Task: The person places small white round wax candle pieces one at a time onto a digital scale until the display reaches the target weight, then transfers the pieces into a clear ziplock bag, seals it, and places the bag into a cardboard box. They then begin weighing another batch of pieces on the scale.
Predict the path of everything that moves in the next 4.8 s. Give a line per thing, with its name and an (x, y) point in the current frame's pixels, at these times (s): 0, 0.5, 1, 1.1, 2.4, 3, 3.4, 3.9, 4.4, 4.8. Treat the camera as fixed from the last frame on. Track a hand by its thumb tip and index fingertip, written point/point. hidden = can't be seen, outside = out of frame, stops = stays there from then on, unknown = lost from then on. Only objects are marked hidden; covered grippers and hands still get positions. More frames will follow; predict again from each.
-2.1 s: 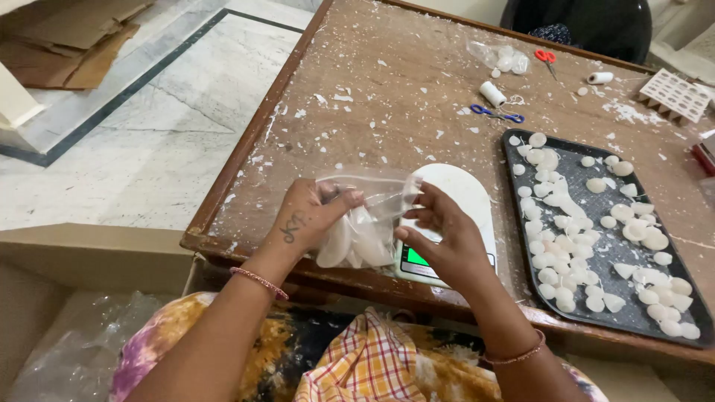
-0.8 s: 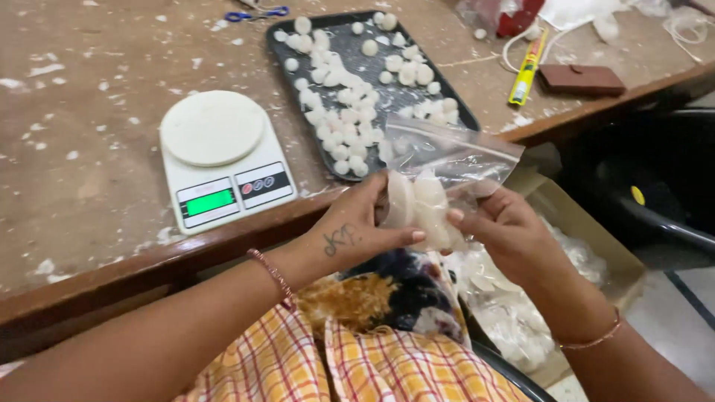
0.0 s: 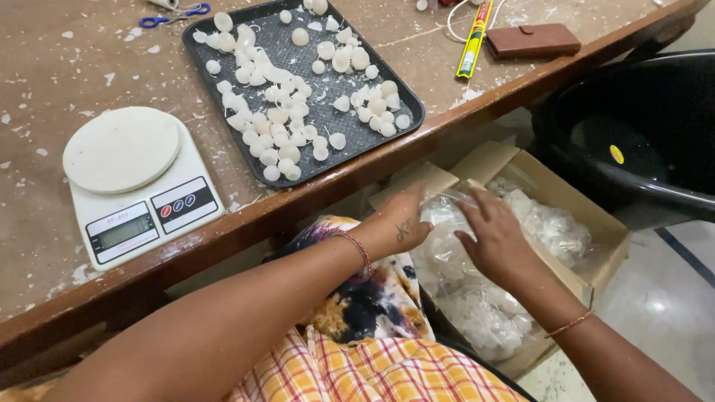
clear ziplock bag filled with wax pieces: (445, 229) (456, 248) hidden hidden hidden hidden hidden hidden hidden hidden
left hand: (430, 225)/(423, 181) (314, 272)/(325, 211) outside outside outside outside outside outside outside outside
right hand: (456, 236)/(460, 201) (432, 274)/(425, 230) unknown

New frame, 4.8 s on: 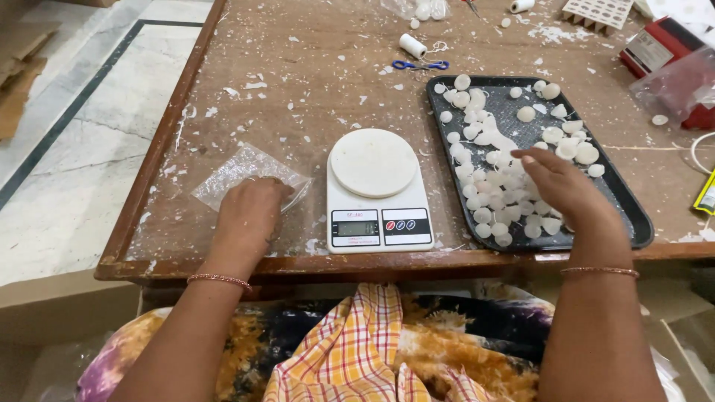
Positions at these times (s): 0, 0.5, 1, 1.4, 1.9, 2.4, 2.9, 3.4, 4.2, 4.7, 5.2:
round white wax piece: hidden hidden hidden (433, 163) (394, 174) stops
round white wax piece: hidden hidden hidden hidden (522, 116) (531, 134) (403, 155) stops
round white wax piece: hidden hidden hidden (573, 155) (573, 155) (573, 155) (573, 155) (593, 154) (387, 132) (374, 162) (374, 162)
left hand: (272, 202)/(289, 191) (269, 207)/(286, 198) (269, 209)/(285, 199) (277, 203)/(287, 182) (279, 200)/(288, 185) (286, 197)/(294, 181) stops
right hand: (536, 161)/(534, 153) (584, 213)/(580, 193) (539, 196)/(562, 186) (430, 174)/(436, 152) (512, 125)/(520, 110) (520, 144)/(527, 126) (411, 161)/(397, 138) (598, 168)/(605, 142) (387, 141)/(381, 123) (410, 138)/(405, 122) (556, 170)/(564, 147)

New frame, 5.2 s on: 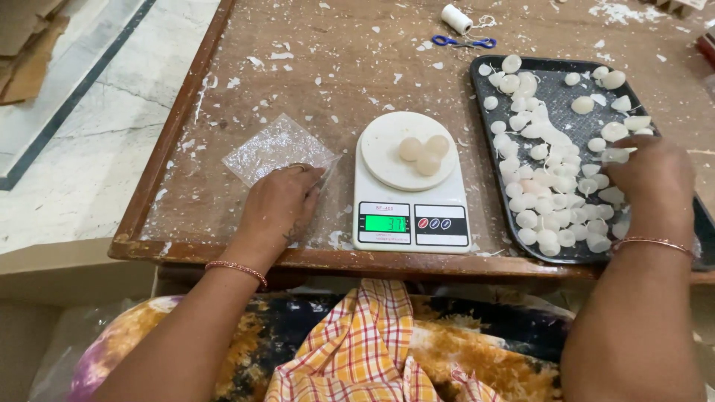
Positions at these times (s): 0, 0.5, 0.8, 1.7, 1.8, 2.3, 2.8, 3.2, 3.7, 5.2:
round white wax piece: (428, 163) (428, 163) (428, 163) (428, 163) (428, 163) (428, 163) (428, 163) (428, 163) (410, 157) (387, 154)
round white wax piece: (437, 146) (437, 146) (437, 146) (437, 146) (437, 146) (437, 146) (437, 146) (437, 146) (420, 144) (399, 136)
round white wax piece: (410, 148) (410, 148) (410, 148) (410, 148) (410, 148) (410, 148) (410, 148) (410, 148) (395, 143) (377, 137)
round white wax piece: hidden hidden hidden (561, 105) (511, 104) (442, 122) (419, 135) (417, 135) (403, 130) (386, 122)
round white wax piece: hidden hidden hidden (569, 129) (521, 128) hidden hidden hidden hidden (417, 155)
right hand: (606, 169)/(617, 143) (602, 148)/(601, 132) (592, 163)/(583, 154) (588, 98)/(575, 98) (537, 97)/(522, 95) (441, 128)/(447, 109) (434, 126)/(429, 127) (426, 182)/(435, 130) (408, 177)/(419, 125) (417, 164)/(420, 143)

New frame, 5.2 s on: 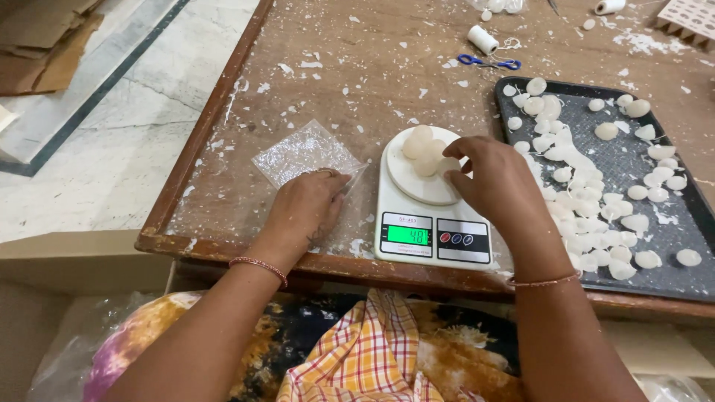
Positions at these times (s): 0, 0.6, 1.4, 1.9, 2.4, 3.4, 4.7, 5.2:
round white wax piece: hidden hidden (539, 176) (542, 172) (473, 153) (454, 152) stops
small white wax piece: hidden hidden hidden hidden hidden (563, 172) (564, 177) (577, 133)
right hand: (447, 176)/(451, 155) (579, 197)/(598, 199) (545, 194)/(551, 175) (540, 186)/(544, 165) (477, 166)/(474, 139) (602, 171)/(599, 149) (568, 194)/(569, 173) (574, 147)/(588, 130)

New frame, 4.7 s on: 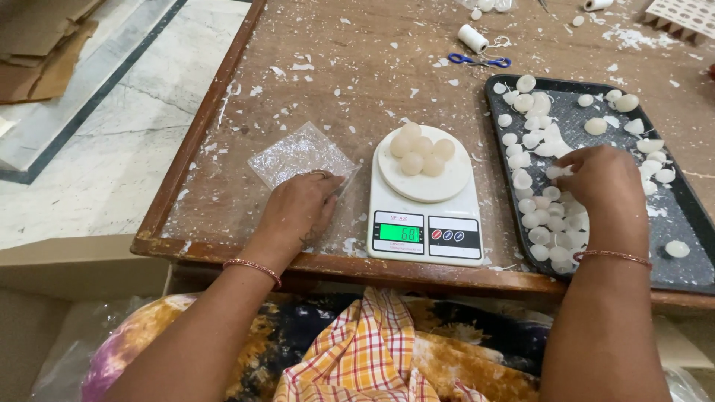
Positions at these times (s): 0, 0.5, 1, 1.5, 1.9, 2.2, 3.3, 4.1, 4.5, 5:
small white wax piece: (555, 172) (565, 127) (453, 164) stops
small white wax piece: hidden hidden hidden (531, 142) (459, 179) (455, 180) (442, 183) stops
small white wax piece: hidden hidden hidden hidden hidden hidden (552, 200) (452, 165) (426, 183) (427, 196)
right hand: (559, 189)/(560, 168) (562, 141)/(575, 125) (459, 179)/(463, 154) (523, 162)/(529, 140) (458, 174)/(469, 158) (442, 186)/(449, 178) (559, 207)/(571, 199) (457, 175)/(448, 160) (426, 194)/(420, 176) (526, 194)/(529, 170)

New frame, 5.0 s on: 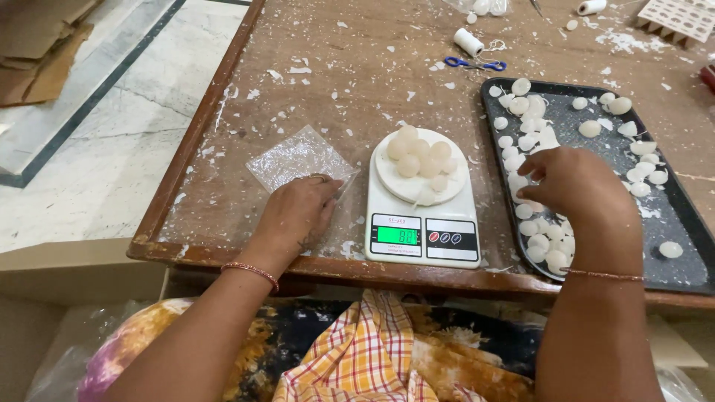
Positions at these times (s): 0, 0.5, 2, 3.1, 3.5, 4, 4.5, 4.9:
small white wax piece: hidden (519, 176) (418, 182) stops
small pinkish-white wax piece: hidden hidden hidden (482, 152) (466, 153) (464, 155) stops
right hand: (522, 194)/(525, 171) (520, 183)/(528, 170) (522, 174)/(519, 161) (483, 158)/(486, 145) (467, 159)/(470, 140) (476, 159)/(470, 138) (610, 141)/(622, 114) (554, 150)/(555, 125)

